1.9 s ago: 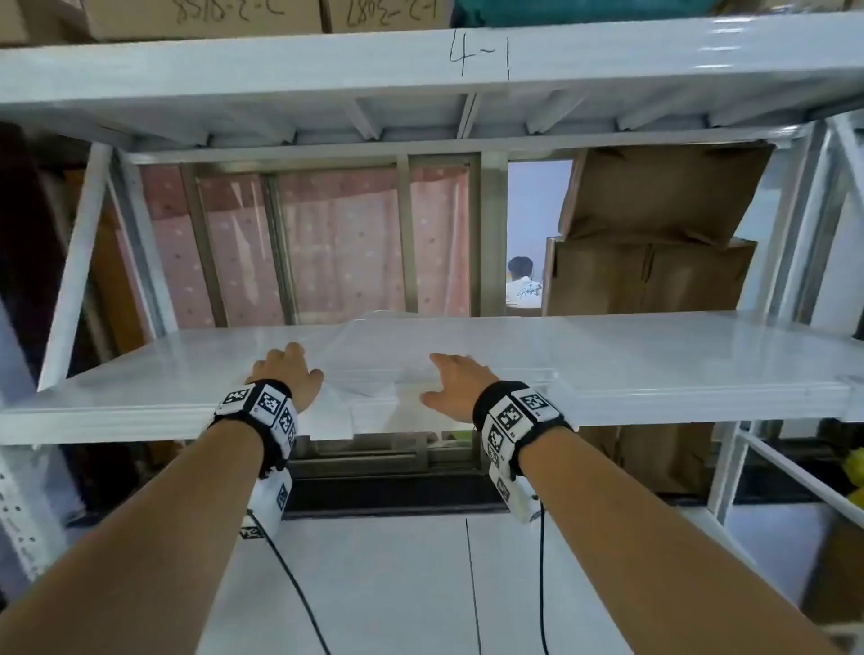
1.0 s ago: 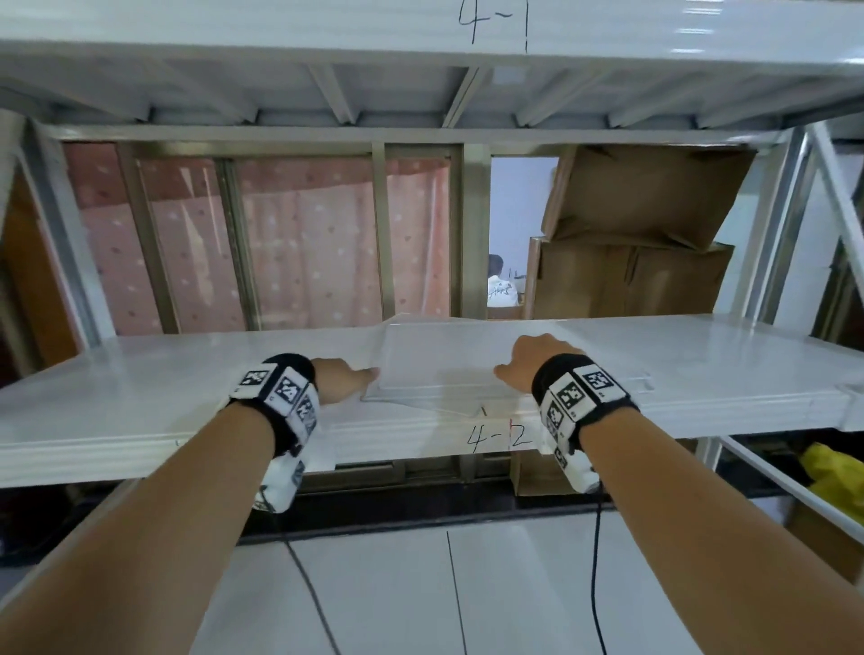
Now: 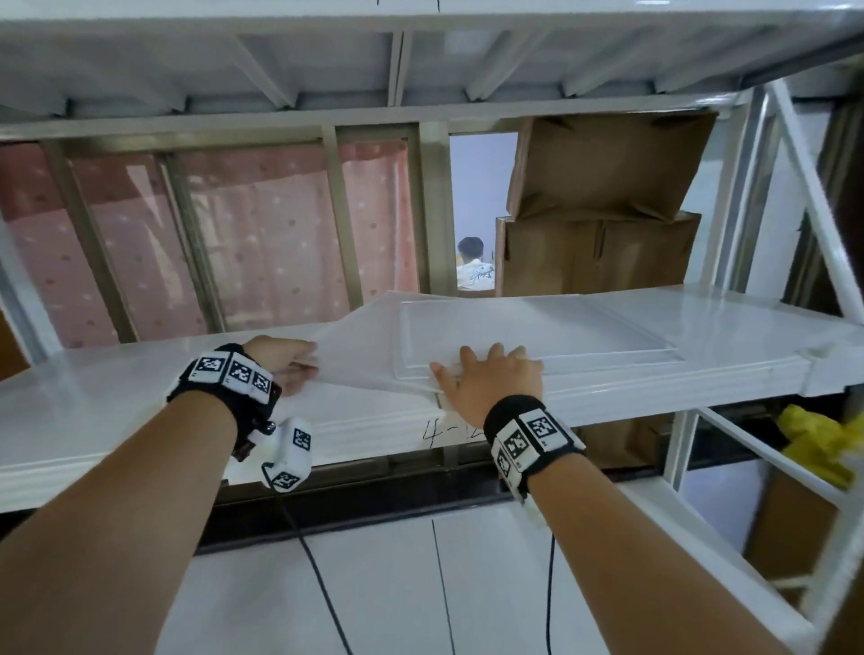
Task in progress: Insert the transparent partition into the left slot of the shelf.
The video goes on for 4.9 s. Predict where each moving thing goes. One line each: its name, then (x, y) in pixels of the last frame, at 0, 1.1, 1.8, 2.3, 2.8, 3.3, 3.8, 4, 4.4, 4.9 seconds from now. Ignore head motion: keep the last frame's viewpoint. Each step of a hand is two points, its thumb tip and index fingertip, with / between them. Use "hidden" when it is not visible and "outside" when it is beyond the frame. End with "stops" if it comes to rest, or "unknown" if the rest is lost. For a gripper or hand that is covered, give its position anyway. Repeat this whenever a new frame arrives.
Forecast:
translucent plastic partition: (412, 343) (206, 258) (198, 250) (217, 248) (218, 260) (222, 274) (219, 275) (218, 272) (216, 277) (204, 282)
translucent plastic partition: (527, 332) (549, 338) stops
left hand: (313, 357)/(308, 364) (129, 155)/(122, 137) (192, 235)/(205, 235) (223, 268)/(228, 247) (225, 326)/(226, 311) (239, 391)/(235, 412) (147, 433)/(151, 418) (91, 431)/(84, 411) (63, 443)/(66, 443) (83, 449)/(78, 454)
right hand: (440, 367)/(475, 355) (212, 371)/(241, 309) (211, 358)/(233, 285) (225, 388)/(246, 318) (231, 407)/(261, 372) (249, 474)/(274, 401) (243, 458)/(278, 407) (245, 455)/(277, 402) (241, 452)/(276, 399) (223, 456)/(260, 401)

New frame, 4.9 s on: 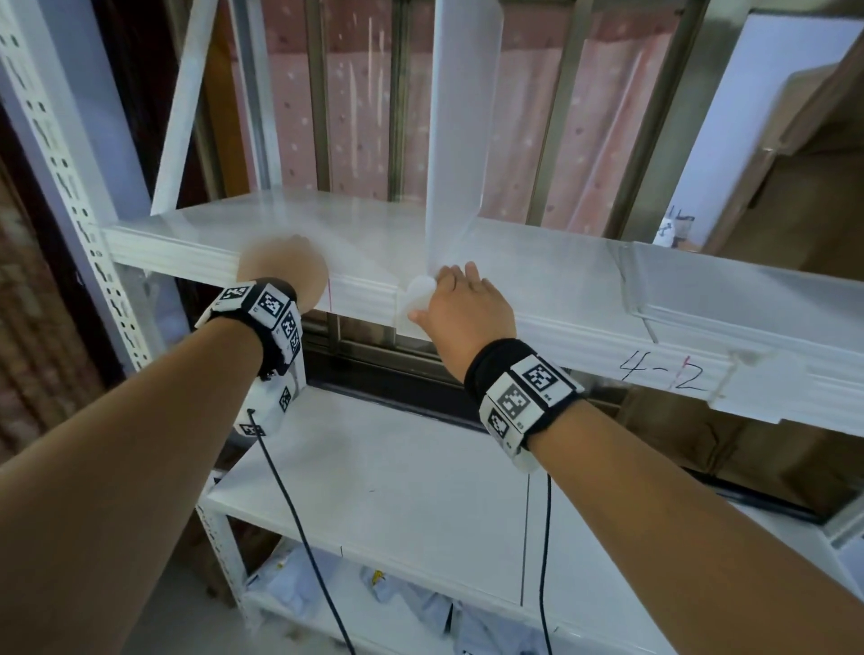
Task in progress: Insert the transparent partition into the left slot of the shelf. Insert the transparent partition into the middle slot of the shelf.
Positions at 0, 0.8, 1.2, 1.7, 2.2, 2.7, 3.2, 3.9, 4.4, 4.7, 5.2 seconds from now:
translucent plastic partition: (462, 122) (395, 111) (407, 107) (375, 113) (389, 114) (408, 121) stops
translucent plastic partition: (756, 304) (756, 304) (756, 304) (756, 304) (756, 304) (756, 304) (756, 304) (840, 325) (792, 313) (791, 315) outside
left hand: (305, 265)/(297, 269) (303, 267)/(308, 254) (316, 269)/(319, 259) (304, 260)/(302, 265) (361, 276)/(349, 295) (575, 301)/(540, 311) (586, 341)/(558, 343) (732, 322)/(683, 316) (683, 298)/(669, 316) (698, 293)/(649, 286) (822, 340)/(765, 329)
right hand: (417, 310)/(455, 272) (344, 292)/(385, 270) (358, 291)/(391, 254) unknown

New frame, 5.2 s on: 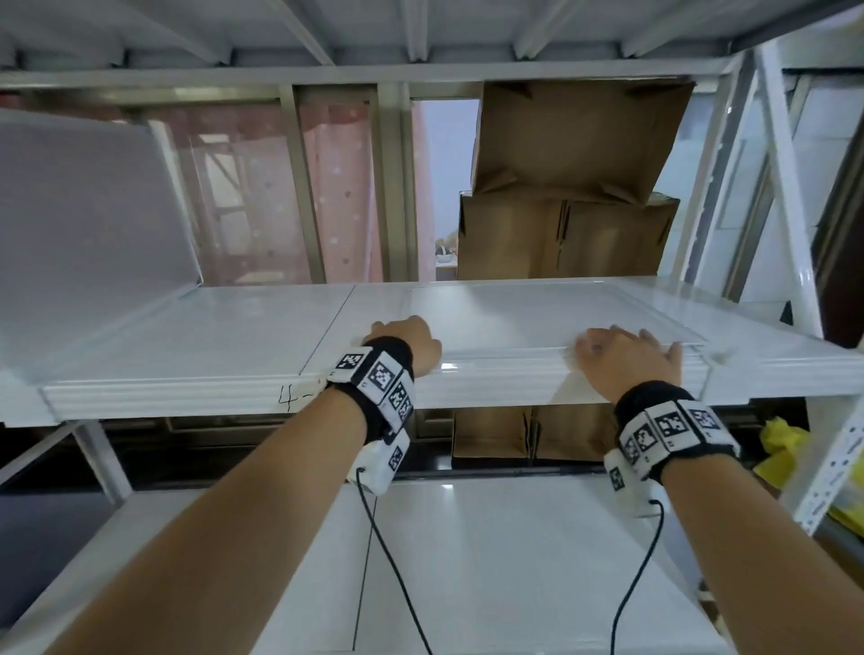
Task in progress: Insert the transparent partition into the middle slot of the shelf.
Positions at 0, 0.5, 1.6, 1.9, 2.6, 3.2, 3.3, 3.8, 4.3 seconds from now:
translucent plastic partition: (540, 317) (588, 312) (431, 221) (347, 190) (368, 180) (367, 190) (359, 194) (388, 197) (385, 222)
left hand: (428, 342)/(410, 340) (486, 341)/(469, 329) (376, 243)/(378, 208) (338, 259)/(335, 223) (372, 272)/(364, 217) (367, 283)/(361, 228) (366, 285)/(358, 232) (375, 297)/(368, 245) (380, 316)/(324, 247)
right hand: (587, 341)/(585, 345) (628, 340)/(630, 360) (460, 315)/(457, 289) (373, 302)/(373, 275) (368, 330)/(366, 268) (358, 329)/(362, 293) (356, 330)/(358, 290) (358, 336)/(370, 330) (437, 345)/(470, 311)

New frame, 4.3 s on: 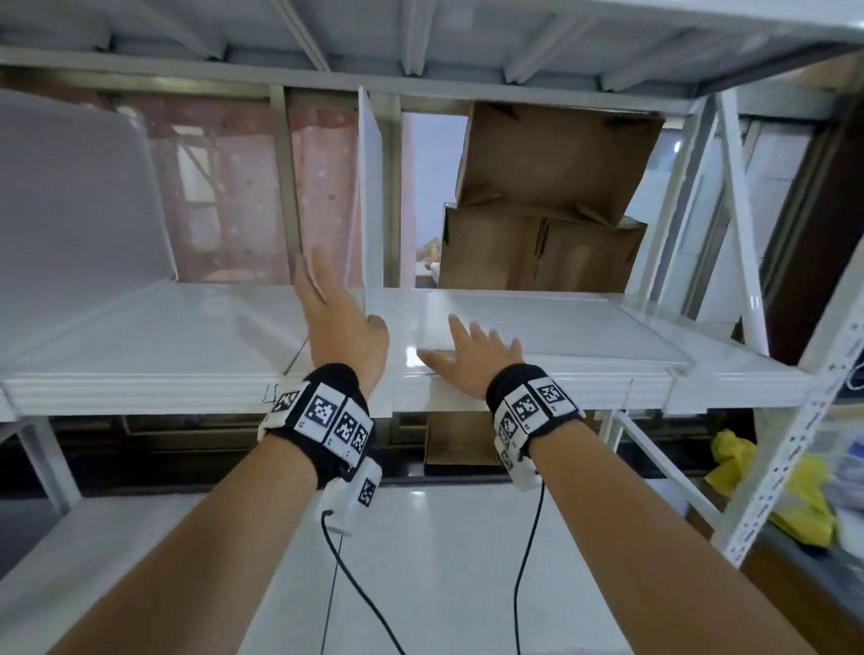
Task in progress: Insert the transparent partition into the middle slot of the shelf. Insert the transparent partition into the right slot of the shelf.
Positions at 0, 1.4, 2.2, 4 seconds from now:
translucent plastic partition: (540, 328) (552, 256) (649, 188) (662, 188)
left hand: (370, 320)/(318, 249) (570, 288)/(569, 275) (730, 254)/(701, 231) (716, 250)/(692, 219)
right hand: (422, 350)/(454, 319) (588, 363)/(601, 305) (699, 297)/(674, 281) (687, 303)/(693, 306)

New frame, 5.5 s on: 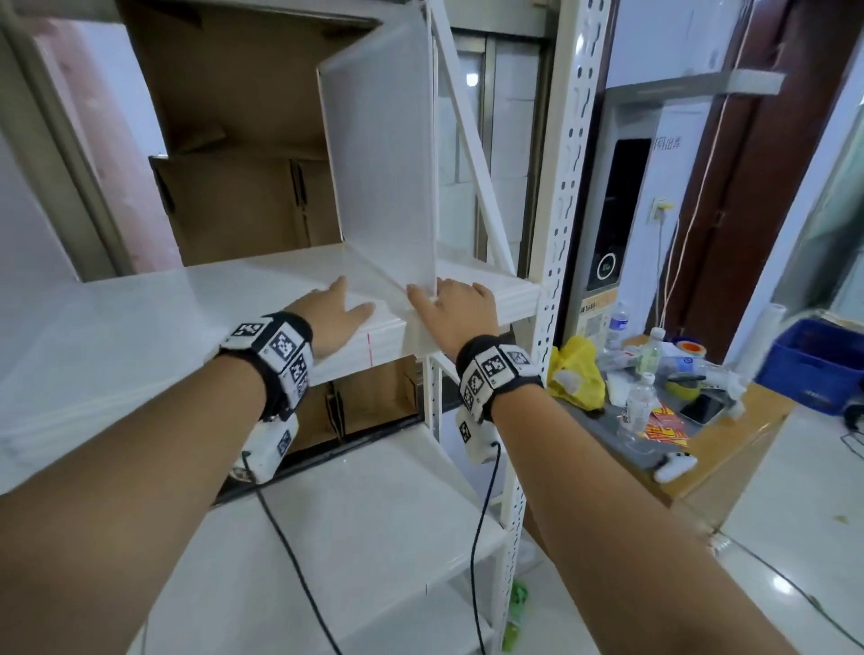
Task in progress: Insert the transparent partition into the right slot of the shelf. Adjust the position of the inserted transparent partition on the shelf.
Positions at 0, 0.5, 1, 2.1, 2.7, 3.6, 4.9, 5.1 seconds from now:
translucent plastic partition: (27, 270) (27, 270) (27, 270) (27, 270) outside outside outside outside
translucent plastic partition: (383, 155) (358, 151) (330, 165) (329, 168) (329, 168) (329, 168) hidden hidden
left hand: (377, 297)/(348, 273) (317, 311)/(317, 310) (306, 314)/(314, 302) (146, 354)/(169, 336) outside outside outside unknown
right hand: (416, 293)/(426, 303) (405, 300)/(417, 306) (383, 308)/(393, 333) (130, 340)/(137, 334) outside outside outside outside

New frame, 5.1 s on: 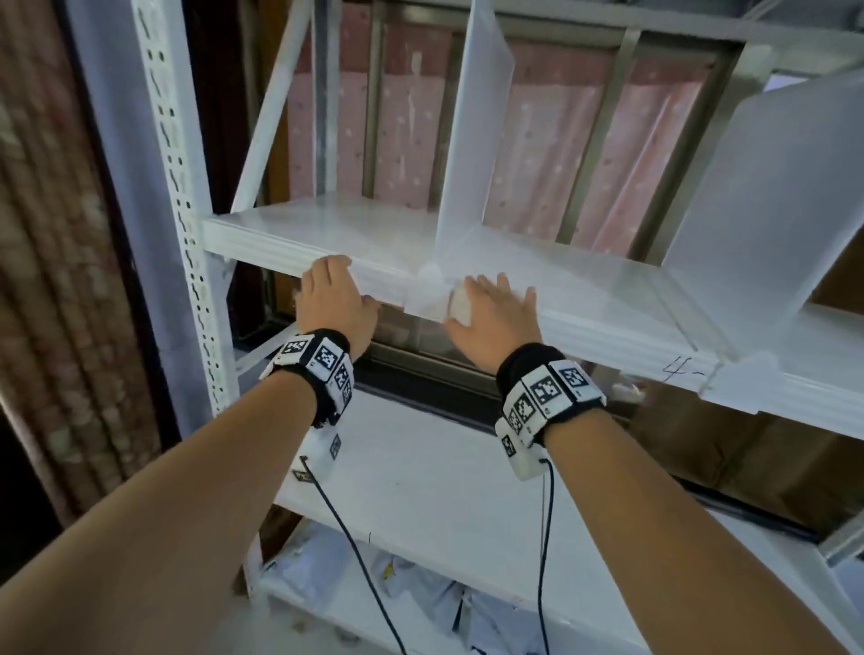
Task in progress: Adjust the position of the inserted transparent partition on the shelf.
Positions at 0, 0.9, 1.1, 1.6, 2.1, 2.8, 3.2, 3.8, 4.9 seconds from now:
translucent plastic partition: (474, 135) (474, 133) (470, 135) (482, 136) (481, 141) (478, 148) (481, 150) (475, 152) (460, 147)
left hand: (365, 298)/(346, 262) (334, 323)/(315, 253) (389, 367)/(377, 294) (449, 253)/(416, 247) (424, 283)/(426, 249) (452, 271)/(422, 270) (444, 271)/(416, 277) (449, 271)/(414, 277) (416, 260)/(394, 256)
right hand: (449, 318)/(466, 286) (433, 296)/(447, 273) (435, 296)/(448, 269) (503, 261)/(481, 254) (494, 271)/(473, 265) (501, 274)/(484, 269) (502, 277)/(487, 272) (501, 275)/(485, 270) (462, 283)/(470, 282)

